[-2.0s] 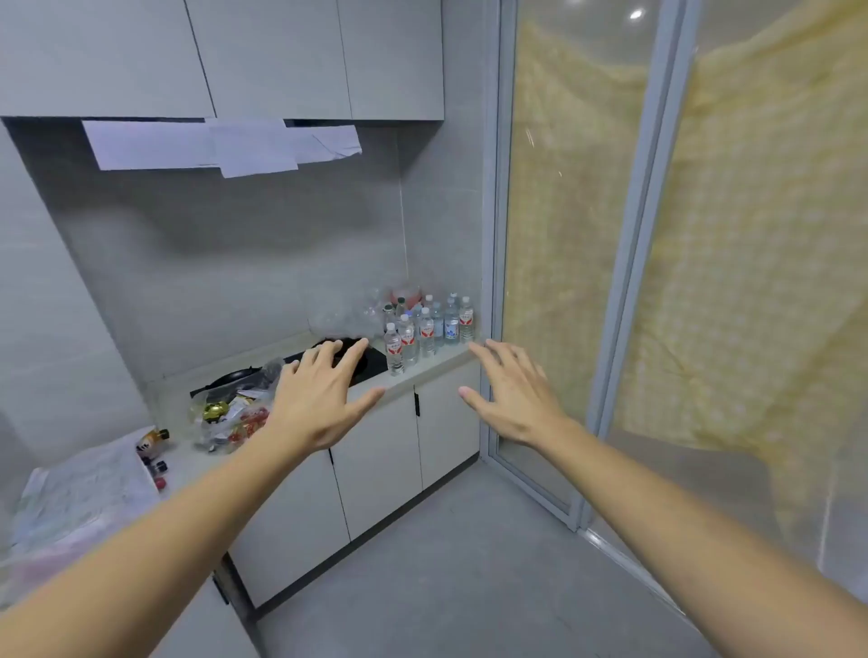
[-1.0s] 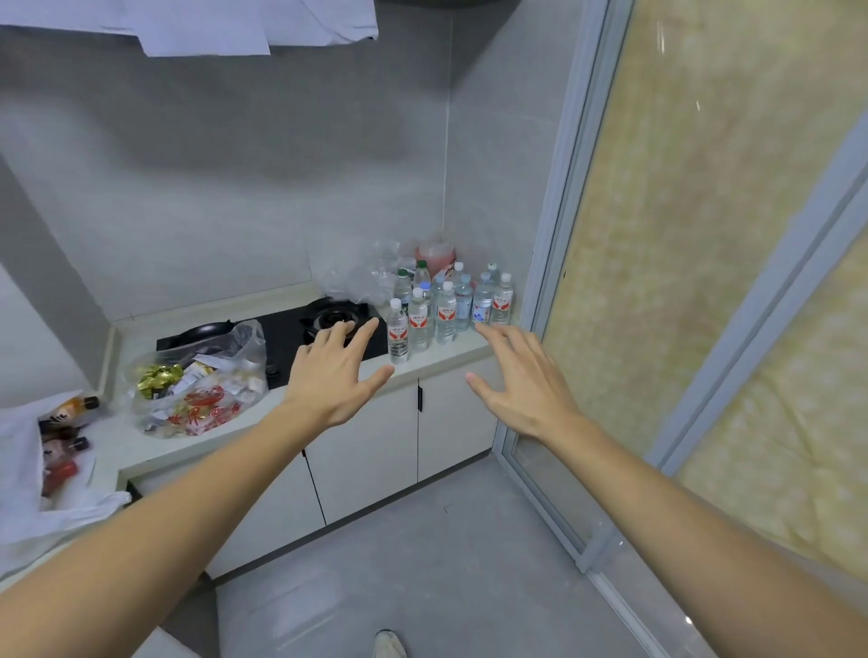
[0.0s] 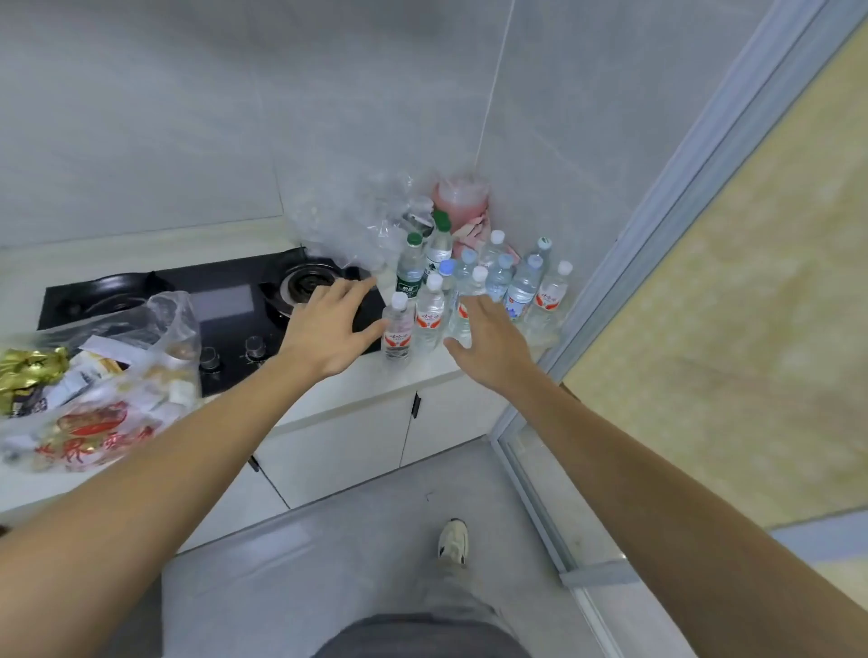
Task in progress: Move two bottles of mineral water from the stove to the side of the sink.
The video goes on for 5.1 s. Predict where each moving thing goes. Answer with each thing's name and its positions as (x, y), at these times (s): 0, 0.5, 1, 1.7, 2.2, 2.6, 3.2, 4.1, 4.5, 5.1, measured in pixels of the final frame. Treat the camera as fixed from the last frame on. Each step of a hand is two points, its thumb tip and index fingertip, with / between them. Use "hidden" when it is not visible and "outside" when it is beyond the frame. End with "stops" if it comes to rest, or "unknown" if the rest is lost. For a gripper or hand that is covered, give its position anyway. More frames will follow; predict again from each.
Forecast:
clear water bottle with red and white label: (397, 327) (397, 327) (393, 331) (388, 333) (348, 347) (208, 408) outside hidden hidden hidden
clear water bottle with red and white label: (430, 311) (430, 311) (417, 316) (420, 323) (392, 324) (270, 347) outside hidden hidden hidden
left hand: (384, 319)/(371, 277) (412, 318)/(400, 282) (415, 331)/(399, 307) (414, 337)/(393, 321) (375, 341)/(351, 323) (245, 390)/(195, 378) outside unknown
right hand: (448, 339)/(463, 302) (438, 300)/(440, 267) (425, 320)/(412, 278) (417, 328)/(424, 301) (385, 322)/(394, 304) (257, 354)/(256, 323) outside unknown

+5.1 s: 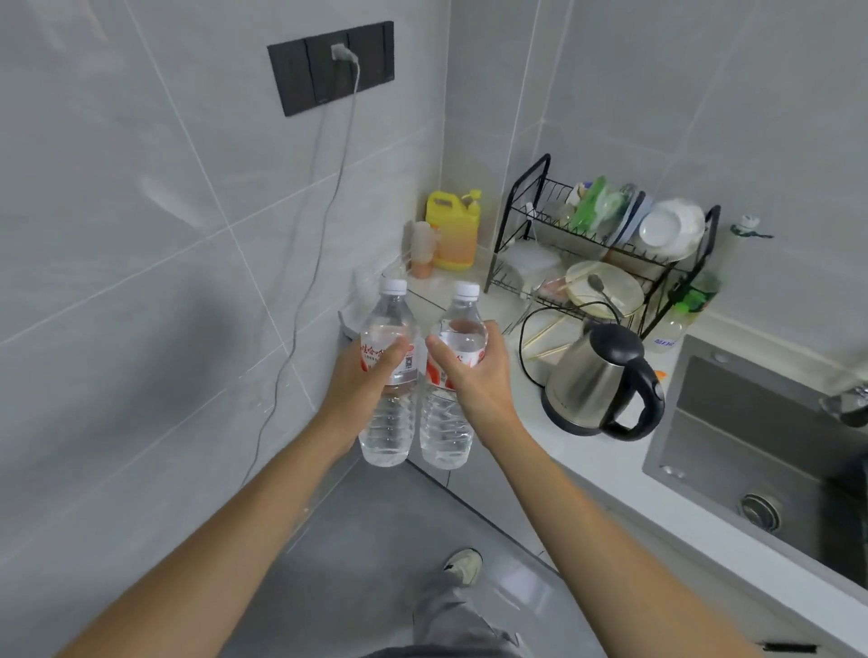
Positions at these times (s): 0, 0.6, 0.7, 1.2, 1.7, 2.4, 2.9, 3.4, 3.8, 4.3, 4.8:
clear water bottle with red and white label: (389, 373) (456, 235) (462, 234) (482, 248) (491, 269) (497, 266) (499, 261) (500, 245) hidden hidden hidden
clear water bottle with red and white label: (453, 376) (501, 261) (506, 260) (512, 264) (520, 286) (521, 285) (519, 280) (518, 282) (518, 282) (518, 282) hidden
left hand: (407, 338)/(413, 332) (467, 218)/(469, 213) (476, 215)/(473, 214) (497, 252)/(486, 237) (501, 273)/(497, 261) (500, 264)/(504, 251) (506, 257)/(507, 239) (513, 228)/(516, 201) (550, 247)/(570, 214) (757, 479)/(833, 442) unknown
right hand: (429, 341)/(454, 330) (489, 226)/(505, 229) (495, 225)/(511, 228) (494, 241)/(519, 244) (512, 277)/(528, 262) (519, 271)/(530, 260) (520, 257)/(538, 242) (529, 243)/(558, 227) (572, 274)/(622, 258) (770, 531)/outside unknown

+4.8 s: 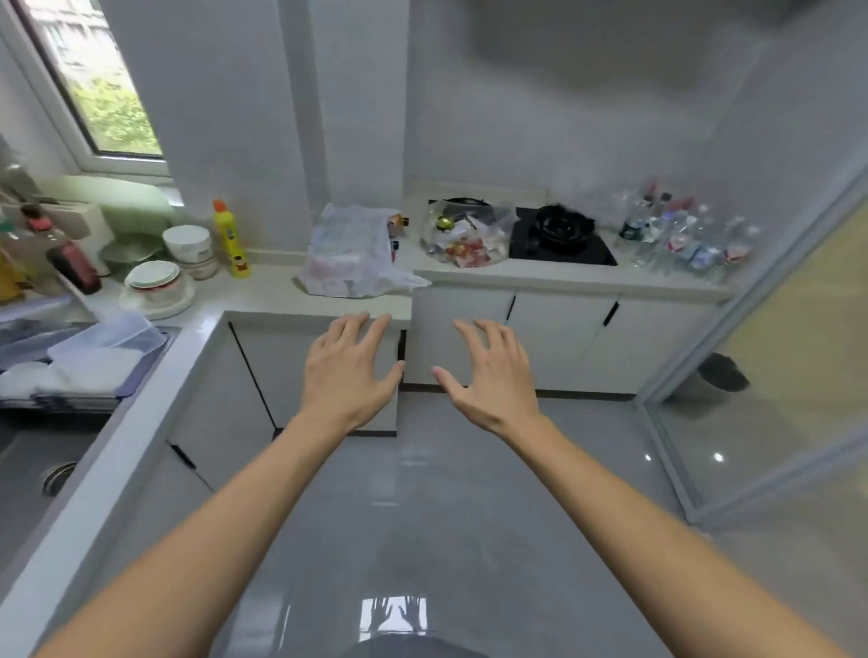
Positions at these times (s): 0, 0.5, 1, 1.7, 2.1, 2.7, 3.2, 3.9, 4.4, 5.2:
clear water bottle with red and white label: (677, 241) (677, 241) (677, 241) (677, 241) (677, 241) (677, 241) (674, 240) (672, 245) (675, 237) (585, 239)
clear water bottle with red and white label: (734, 252) (734, 252) (734, 252) (734, 252) (734, 252) (734, 252) (734, 252) (732, 253) (736, 243) (613, 221)
left hand: (402, 362)/(382, 320) (485, 279)/(477, 252) (552, 242)/(554, 221) (697, 231)/(690, 218) (711, 232)/(706, 219) (697, 245)/(687, 232) (688, 246)/(667, 244) (686, 250)/(668, 246) (688, 240)/(674, 240) (594, 233)/(579, 235)
right hand: (437, 366)/(459, 324) (521, 291)/(546, 276) (584, 253)/(616, 244) (704, 245)/(729, 234) (718, 242)/(740, 230) (725, 250)/(744, 241) (731, 266)/(743, 259) (720, 259)/(725, 260) (723, 253)/(729, 246) (602, 241)/(600, 219)

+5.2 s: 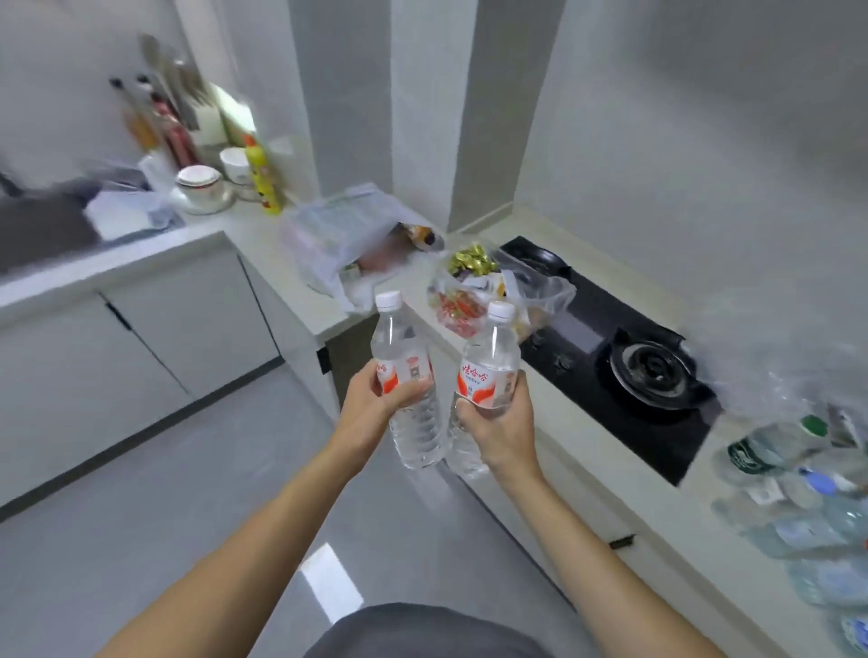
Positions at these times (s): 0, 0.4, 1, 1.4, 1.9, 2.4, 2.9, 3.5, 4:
clear water bottle with red and white label: (406, 380) (88, 364) outside outside outside outside outside outside outside
clear water bottle with red and white label: (483, 389) (172, 322) outside outside outside outside outside outside outside
left hand: (427, 383)/(412, 369) (107, 343)/(102, 343) outside outside outside outside outside outside outside
right hand: (454, 408)/(482, 371) (153, 346)/(174, 305) outside outside outside outside outside outside outside

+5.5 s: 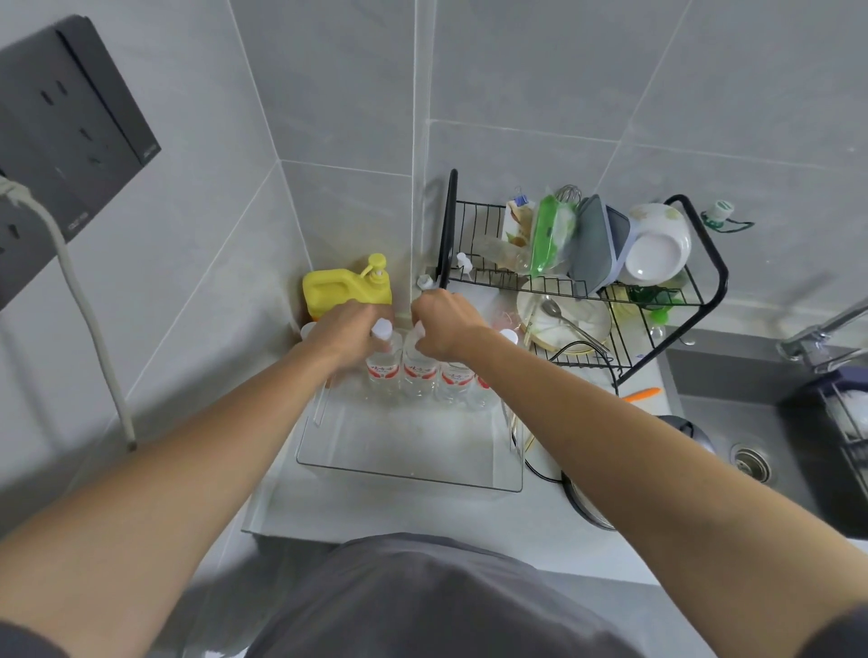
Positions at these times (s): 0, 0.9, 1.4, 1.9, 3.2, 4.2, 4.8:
left hand: (387, 348)/(376, 342) (379, 341)/(385, 332) (380, 336)/(384, 325) (404, 299)/(396, 278) outside unknown
right hand: (430, 338)/(420, 324) (419, 345)/(426, 320) (419, 344)/(426, 322) (418, 325)/(434, 297) outside unknown

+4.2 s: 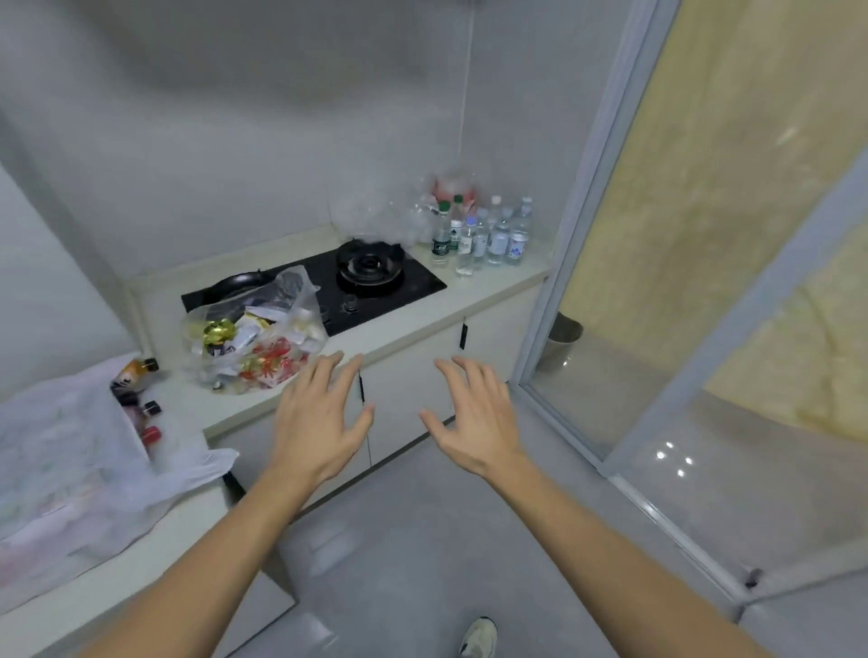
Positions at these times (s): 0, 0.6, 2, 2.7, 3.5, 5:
pale blue water bottle with light blue cap: (480, 237) (480, 237) (480, 237) (483, 231) (487, 155) (514, 654)
pale blue water bottle with light blue cap: (499, 239) (499, 239) (499, 239) (500, 230) (512, 162) (437, 508)
left hand: (368, 405)/(354, 363) (485, 267)/(473, 247) (485, 221)/(479, 215) (490, 213)/(480, 211) (485, 119)/(485, 124) outside
right hand: (424, 408)/(440, 363) (512, 271)/(523, 247) (505, 222)/(500, 219) (503, 209)/(505, 207) (515, 117)/(514, 124) (388, 497)/(408, 514)

